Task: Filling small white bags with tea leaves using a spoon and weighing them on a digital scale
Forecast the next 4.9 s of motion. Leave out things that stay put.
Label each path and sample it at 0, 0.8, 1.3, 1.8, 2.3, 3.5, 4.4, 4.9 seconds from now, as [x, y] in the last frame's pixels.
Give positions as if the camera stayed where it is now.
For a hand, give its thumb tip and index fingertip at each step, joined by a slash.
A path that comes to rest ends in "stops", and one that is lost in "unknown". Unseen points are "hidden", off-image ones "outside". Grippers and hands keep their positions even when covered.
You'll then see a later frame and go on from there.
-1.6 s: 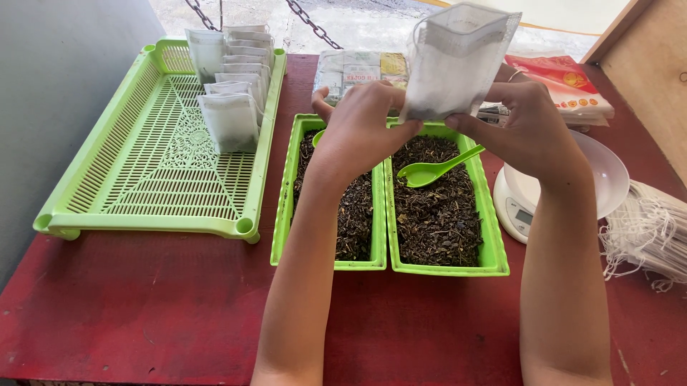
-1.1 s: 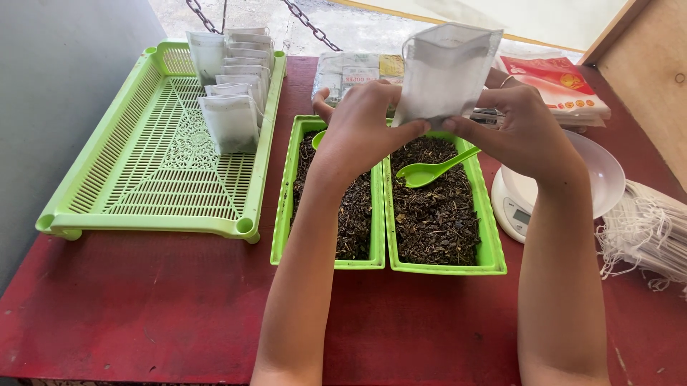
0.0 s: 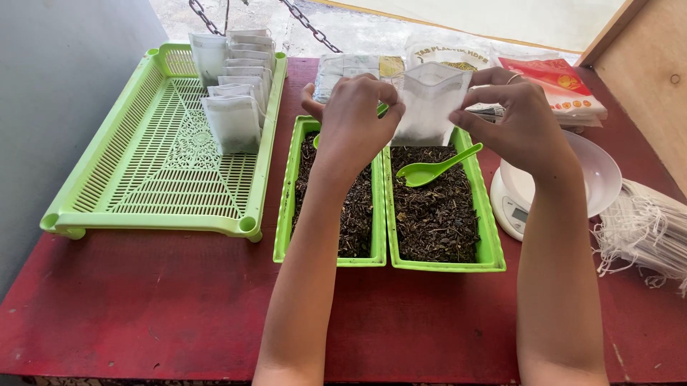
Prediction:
white tea bag filled with tea leaves: [429, 105] [428, 108] [431, 105] [461, 94] [516, 94] [595, 122] [580, 135] [572, 133]
left hand: [403, 107]/[403, 112] [404, 107]/[403, 113] [402, 104]/[403, 112] [426, 90]/[426, 100] [478, 88]/[478, 94] [557, 105]/[558, 114] [546, 122]/[546, 119] [541, 119]/[539, 115]
right hand: [450, 118]/[455, 114] [456, 115]/[456, 112] [457, 114]/[458, 113] [487, 101]/[490, 97] [542, 102]/[545, 100] [614, 135]/[617, 132] [596, 144]/[594, 144] [611, 143]/[604, 137]

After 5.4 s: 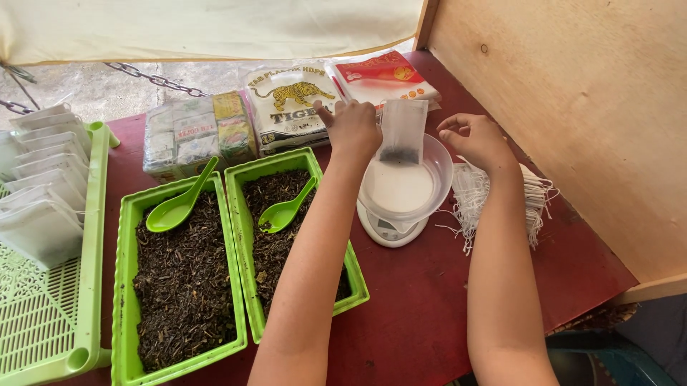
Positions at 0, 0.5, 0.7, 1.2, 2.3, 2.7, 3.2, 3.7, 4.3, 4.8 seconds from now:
white tea bag filled with tea leaves: [403, 132] [403, 132] [405, 132] [406, 127] [246, 117] [122, 135] [25, 147] outside outside outside
left hand: [373, 126]/[368, 122] [385, 130]/[378, 123] [386, 126]/[383, 122] [382, 126]/[384, 130] [213, 125]/[218, 130] [83, 142]/[94, 148] outside outside outside outside
right hand: [445, 136]/[439, 129] [426, 134]/[423, 121] [421, 131]/[421, 118] [425, 125]/[428, 119] [269, 107]/[273, 107] [143, 126]/[149, 126] [47, 134]/[55, 134] outside outside outside

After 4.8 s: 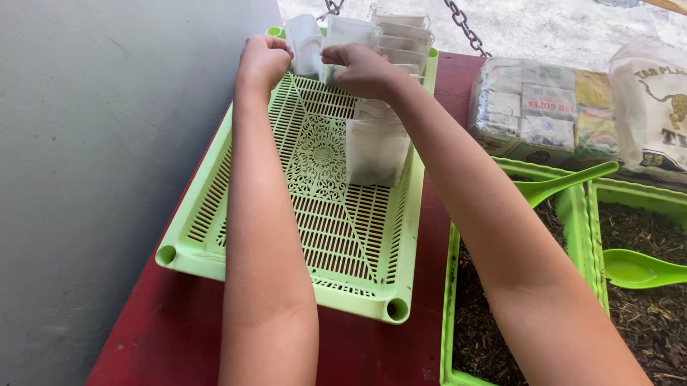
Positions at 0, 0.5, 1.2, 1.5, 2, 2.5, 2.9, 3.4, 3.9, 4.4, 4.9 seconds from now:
left hand: [286, 60]/[296, 53] [286, 75]/[281, 44] [302, 41]/[311, 28] [332, 37]/[342, 35] [490, 69]/[492, 70] [679, 143]/[679, 149] outside outside outside outside outside
right hand: [341, 77]/[321, 53] [347, 77]/[316, 47] [355, 51]/[334, 49] [371, 65]/[365, 68] [487, 94]/[473, 97] [653, 173]/[633, 176] outside outside outside outside outside

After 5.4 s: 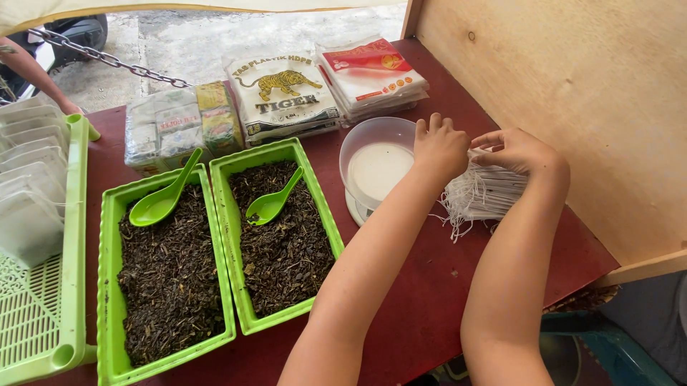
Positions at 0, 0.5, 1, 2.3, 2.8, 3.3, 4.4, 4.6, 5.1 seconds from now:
empty white drawstring tea bag: hidden hidden [481, 140] [478, 124] [423, 99] [279, 142] [178, 217] stops
left hand: [464, 156]/[463, 148] [472, 152]/[463, 149] [472, 144]/[463, 147] [465, 112]/[464, 113] [409, 95]/[409, 96] [264, 132]/[267, 129] [165, 192]/[165, 186] [149, 194]/[153, 194] [143, 214]/[124, 194]
right hand: [472, 162]/[470, 148] [467, 159]/[468, 148] [477, 159]/[469, 145] [485, 110]/[485, 107] [434, 82]/[424, 78] [275, 113]/[273, 106] [169, 186]/[163, 186] [181, 185]/[170, 183] [172, 186]/[171, 187]

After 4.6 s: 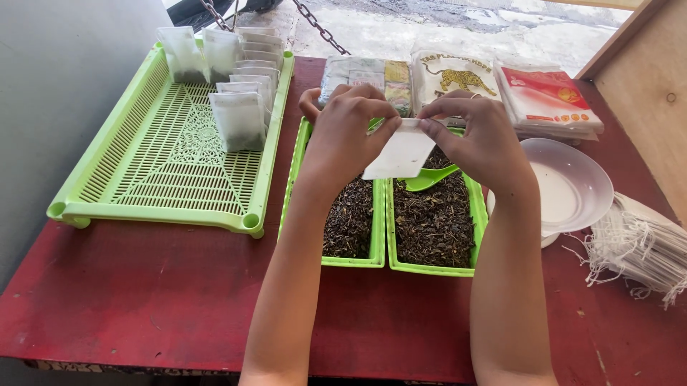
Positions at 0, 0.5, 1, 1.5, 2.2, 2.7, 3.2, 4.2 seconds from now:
left hand: [396, 123]/[396, 124] [391, 135]/[387, 115] [411, 141]/[398, 123] [395, 126]/[392, 124] [403, 131]/[399, 134] [386, 121]/[386, 121] [412, 135]/[406, 118] [410, 126]/[403, 135]
right hand: [424, 125]/[417, 120] [417, 123]/[417, 123] [406, 125]/[416, 127] [440, 96]/[423, 108] [412, 129]/[414, 124] [425, 125]/[434, 118] [419, 133]/[424, 128] [423, 125]/[424, 123]

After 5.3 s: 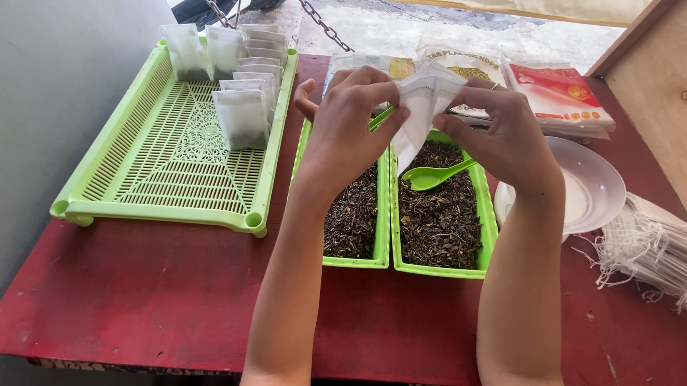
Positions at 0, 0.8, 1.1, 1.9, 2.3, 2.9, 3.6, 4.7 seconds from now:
empty white drawstring tea bag: [421, 113] [430, 125] [432, 121] [441, 122] [428, 138] [422, 134] [406, 131] [404, 129]
green plastic spoon: [440, 174] [440, 174] [440, 174] [440, 174] [440, 174] [440, 174] [440, 174] [432, 159]
left hand: [409, 112]/[401, 112] [418, 124]/[403, 126] [445, 163]/[426, 124] [409, 168]/[398, 154] [437, 184]/[430, 143] [445, 166]/[434, 120] [377, 147]/[385, 142] [379, 147]/[383, 132]
right hand: [435, 120]/[430, 107] [441, 119]/[441, 105] [448, 121]/[449, 99] [475, 107]/[478, 91] [452, 134]/[449, 113] [440, 133]/[436, 120] [445, 133]/[440, 103] [446, 148]/[444, 143]

